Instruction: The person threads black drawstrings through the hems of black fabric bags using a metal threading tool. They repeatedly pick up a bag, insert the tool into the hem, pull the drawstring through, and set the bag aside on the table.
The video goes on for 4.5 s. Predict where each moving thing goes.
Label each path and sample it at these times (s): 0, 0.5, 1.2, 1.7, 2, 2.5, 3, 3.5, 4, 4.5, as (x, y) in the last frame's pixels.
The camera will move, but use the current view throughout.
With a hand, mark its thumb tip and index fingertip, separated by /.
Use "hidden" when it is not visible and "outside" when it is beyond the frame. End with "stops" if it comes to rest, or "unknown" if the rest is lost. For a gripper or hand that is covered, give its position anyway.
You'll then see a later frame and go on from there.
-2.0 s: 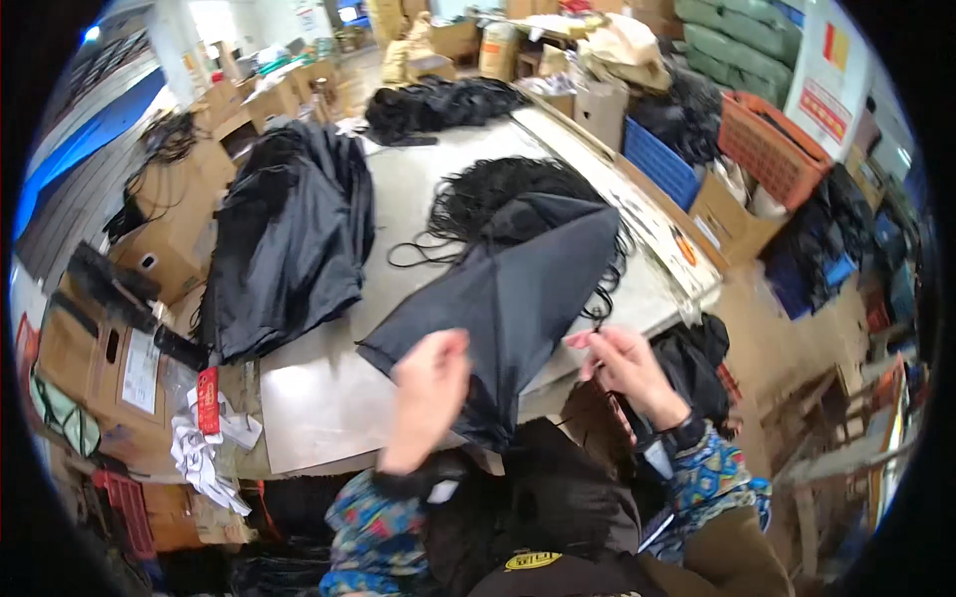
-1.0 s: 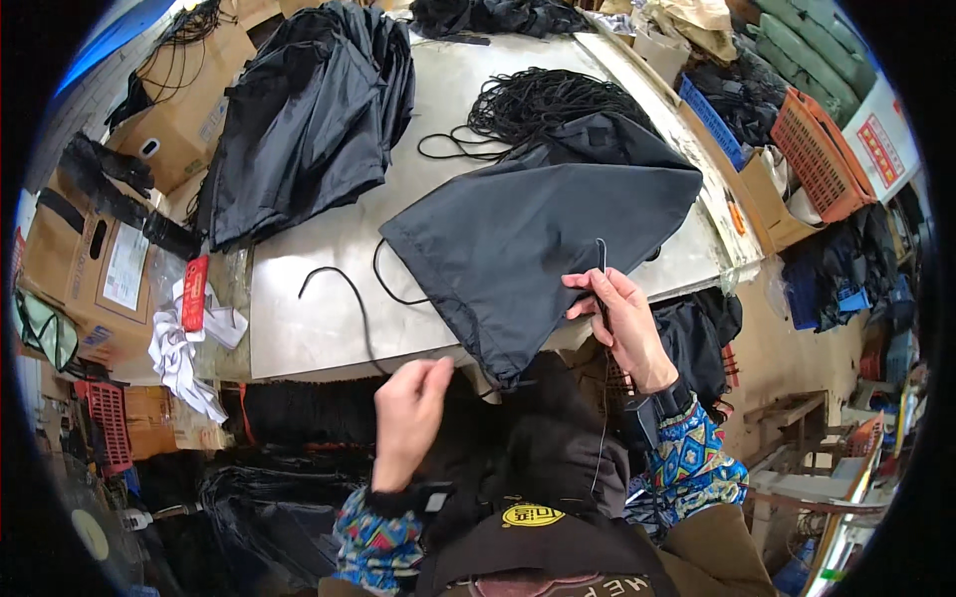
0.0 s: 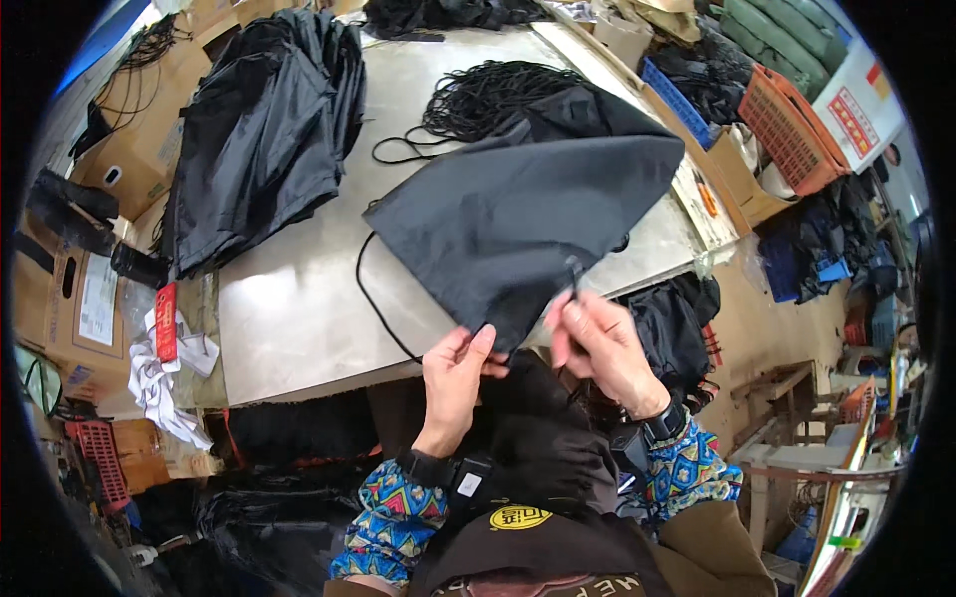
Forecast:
black fabric bag: (523, 221) (587, 213) (608, 234) (530, 226) (520, 214) (513, 222) (519, 215) (461, 208) (468, 239) (514, 245)
metal threading tool: (575, 306) (553, 340) (538, 380) (555, 306) (589, 345) (572, 347) (595, 397) (541, 361) (587, 387) hidden
black drawstring: (373, 306) (373, 306) (373, 306) (368, 354) (381, 345) (393, 339) (392, 340) (464, 347) (391, 335) (366, 126)
left hand: (492, 335)/(497, 340) (501, 322)/(500, 322) (474, 374)/(478, 365) (489, 400)/(489, 404) (511, 338)/(518, 353) (493, 339)/(504, 343) (502, 327)/(498, 341) (436, 302)/(446, 313) (465, 317)/(477, 346) (508, 352)/(498, 370)
right hand: (574, 308)/(553, 327) (530, 356)/(543, 355) (525, 384)/(528, 374) (479, 301)/(461, 273) (560, 342)/(567, 337) (563, 347)/(547, 337) (562, 383)/(558, 366) (583, 387)/(578, 367) (601, 397)/(592, 394) (539, 394)/(538, 395)

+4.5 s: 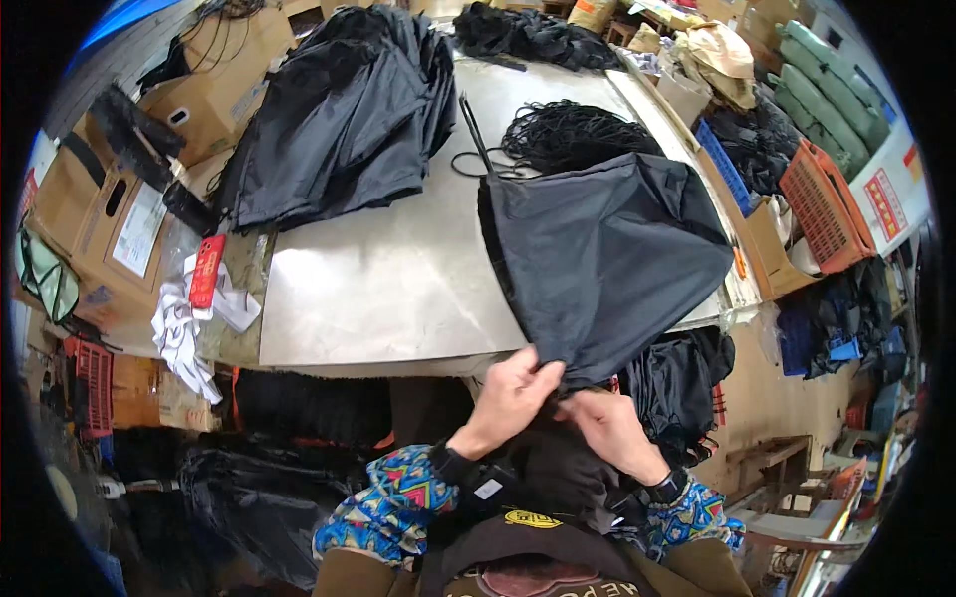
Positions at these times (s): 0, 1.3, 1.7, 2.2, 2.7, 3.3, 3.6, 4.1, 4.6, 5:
black fabric bag: (600, 261) (458, 412) (385, 455) (335, 489) (292, 508) (243, 334) (280, 306) (367, 275) (507, 260) (518, 257)
metal threading tool: hidden (793, 316) (631, 286) hidden hidden (605, 279) (588, 277) (602, 287) (613, 296) (622, 302)
black drawstring: (475, 134) hidden (302, 355) hidden hidden (409, 332) hidden hidden hidden hidden
black drawstring: hidden (415, 255) (465, 282) (459, 293) (537, 250) (548, 253) stops
left hand: (557, 361)/(544, 377) (282, 380)/(290, 379) (283, 456)/(290, 446) (230, 515)/(230, 509) (229, 508)/(230, 515) (110, 415)/(121, 410) (196, 363)/(180, 345) (254, 341)/(260, 337) (393, 92)/(358, 109) (378, 99)/(364, 106)
right hand: (574, 405)/(572, 407) (788, 321)/(783, 308) (631, 298)/(622, 291) (525, 262)/(513, 241) (575, 245)/(572, 227) (564, 284)/(561, 284) (543, 289)/(534, 285) (456, 297)/(478, 304) (572, 308)/(584, 321) (576, 320)/(578, 315)

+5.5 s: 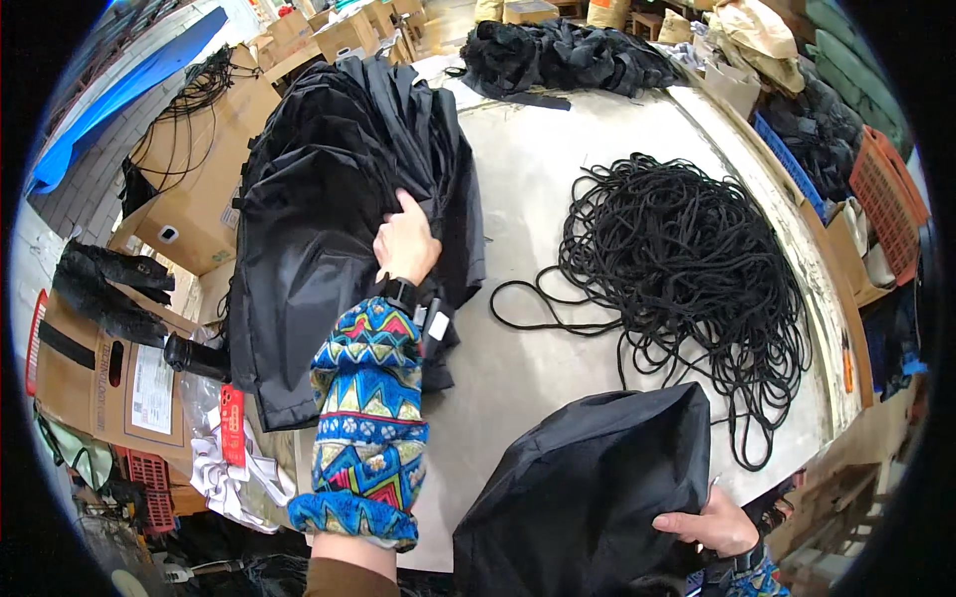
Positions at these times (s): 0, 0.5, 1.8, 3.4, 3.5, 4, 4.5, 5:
black fabric bag: (586, 493) (596, 491) (269, 438) (251, 376) stops
black fabric bag: hidden hidden (417, 227) (417, 227) (409, 230) (390, 430) stops
stack of black fabric bags: (351, 231) (421, 202) (441, 198) stops
metal threading tool: (713, 493) hidden hidden hidden hidden (725, 554) (667, 571) (657, 596)
black drawstring: (621, 361) (621, 361) (621, 361) (621, 361) (621, 361) (611, 387) (580, 526) (604, 473)
left hand: (429, 237)/(403, 192) (531, 197)/(527, 185) (312, 398)/(289, 376) (395, 287)/(368, 247) (423, 333)/(419, 293) (598, 500)/(591, 490) outside outside
right hand: (656, 526)/(663, 511) (663, 519)/(661, 500) (613, 573)/(600, 568) (666, 562)/(651, 555) (694, 553)/(664, 549) (724, 566)/(683, 579) (676, 583)/(663, 576) outside

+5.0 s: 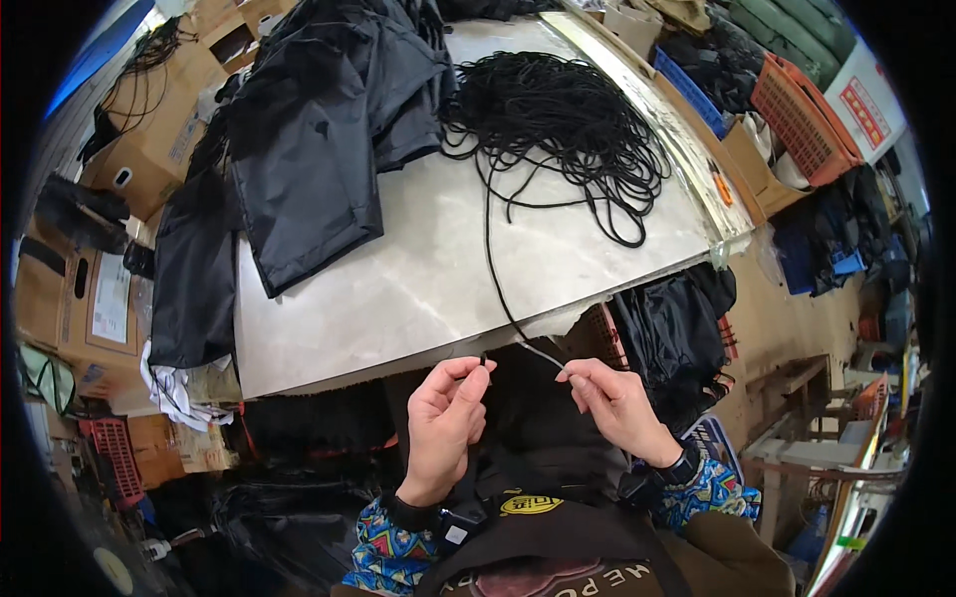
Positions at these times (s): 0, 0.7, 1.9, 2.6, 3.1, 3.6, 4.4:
black fabric bag: (306, 179) (306, 179) (306, 179) (455, 226) (465, 231) (456, 265) (483, 227)
metal threading tool: (575, 373) (563, 387) (436, 525) (516, 410) (606, 350) (582, 351) (563, 348)
black drawstring: (500, 291) (515, 281) hidden (612, 261) (589, 280) (588, 294) (590, 295)
left hand: (480, 373)/(489, 371) (495, 371)/(500, 370) (510, 342)/(512, 340) (426, 374)/(431, 356) (389, 369)/(399, 376) (424, 418)/(446, 426) (492, 346)/(494, 341)
right hand: (575, 383)/(565, 377) (572, 399)/(566, 382) (487, 516)/(478, 498) (548, 420)/(537, 418) (605, 363)/(600, 360) (587, 362)/(582, 367) (569, 362)/(565, 363)

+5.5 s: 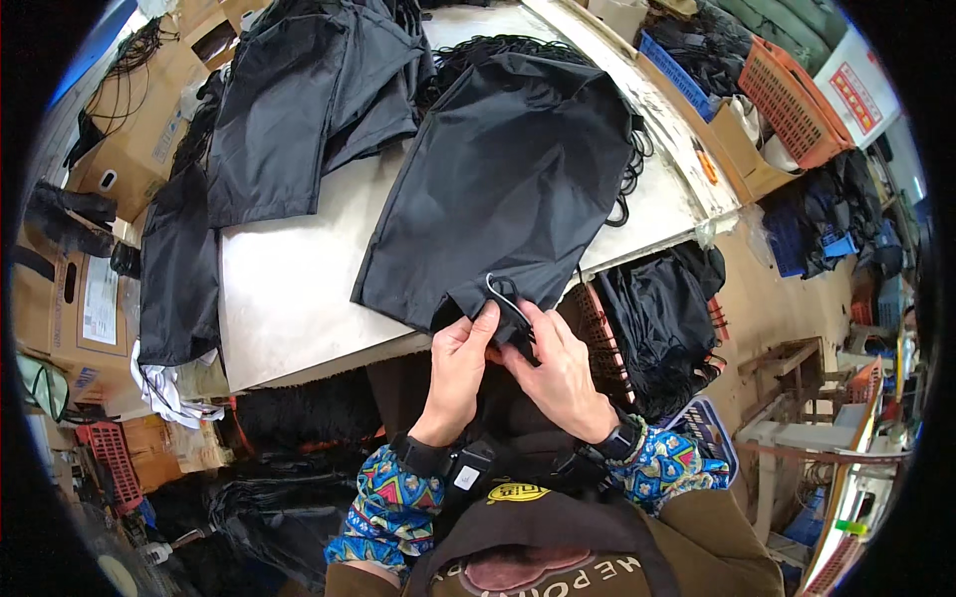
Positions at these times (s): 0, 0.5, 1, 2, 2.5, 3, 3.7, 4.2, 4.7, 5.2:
black fabric bag: (505, 194) (512, 192) (516, 189) (515, 196) (519, 187) (522, 189) (521, 206) (370, 250) (353, 257) (412, 242)
metal threading tool: (530, 325) (536, 321) (538, 341) (542, 340) (567, 359) (574, 358) (618, 380) (568, 367) (545, 348) (517, 347)
black drawstring: (581, 281) (584, 273) (581, 277) (581, 279) (582, 274) (578, 278) (575, 254) (573, 238) (567, 239) (556, 247)
left hand: (486, 305)/(504, 321) (516, 325)/(505, 317) (495, 317)/(490, 317) (493, 332)/(493, 340) (491, 303)/(505, 305) (500, 310)/(517, 311) (512, 335)/(506, 312) (354, 340)/(343, 314) (398, 349)/(381, 329) (461, 326)/(451, 310)
right hand: (507, 346)/(525, 302) (506, 344)/(529, 292) (522, 346)/(523, 325) (526, 341)/(526, 330) (559, 350)/(557, 335) (559, 356)/(563, 346) (574, 345)/(577, 338) (521, 350)/(524, 342) (501, 329)/(501, 320) (489, 353)/(496, 332)

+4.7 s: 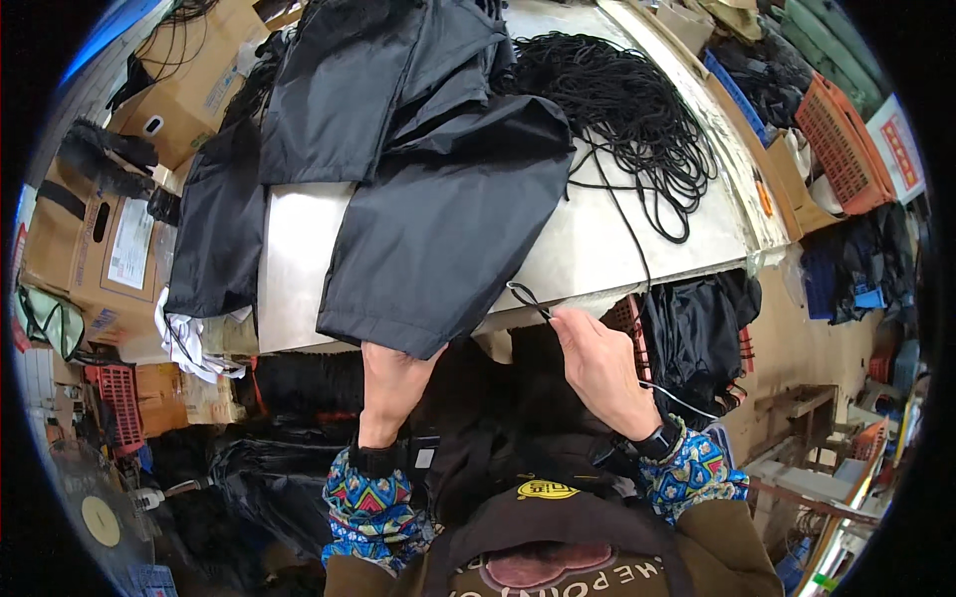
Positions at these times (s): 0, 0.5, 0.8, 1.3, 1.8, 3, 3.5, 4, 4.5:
black fabric bag: (441, 231) (482, 227) (486, 218) (498, 218) (497, 220) (470, 224) (512, 194) (611, 191) (526, 194)
metal threading tool: (597, 351) (571, 346) (576, 344) (620, 387) (634, 377) (593, 348) (580, 326) (780, 286) hidden
left hand: (452, 331)/(437, 308) (519, 317)/(510, 300) (523, 340)/(519, 341) (521, 304)/(527, 297) (547, 312)/(545, 313) (486, 284)/(499, 319) (536, 283)/(531, 302) (531, 327)/(542, 311) (430, 300)/(439, 269)
right hand: (558, 326)/(560, 317) (542, 348)/(552, 328) (550, 342)/(558, 333) (587, 367)/(592, 359) (590, 354)/(596, 340) (605, 356)/(602, 343) (571, 336)/(569, 338) (803, 288)/(797, 269) (741, 319)/(729, 313)

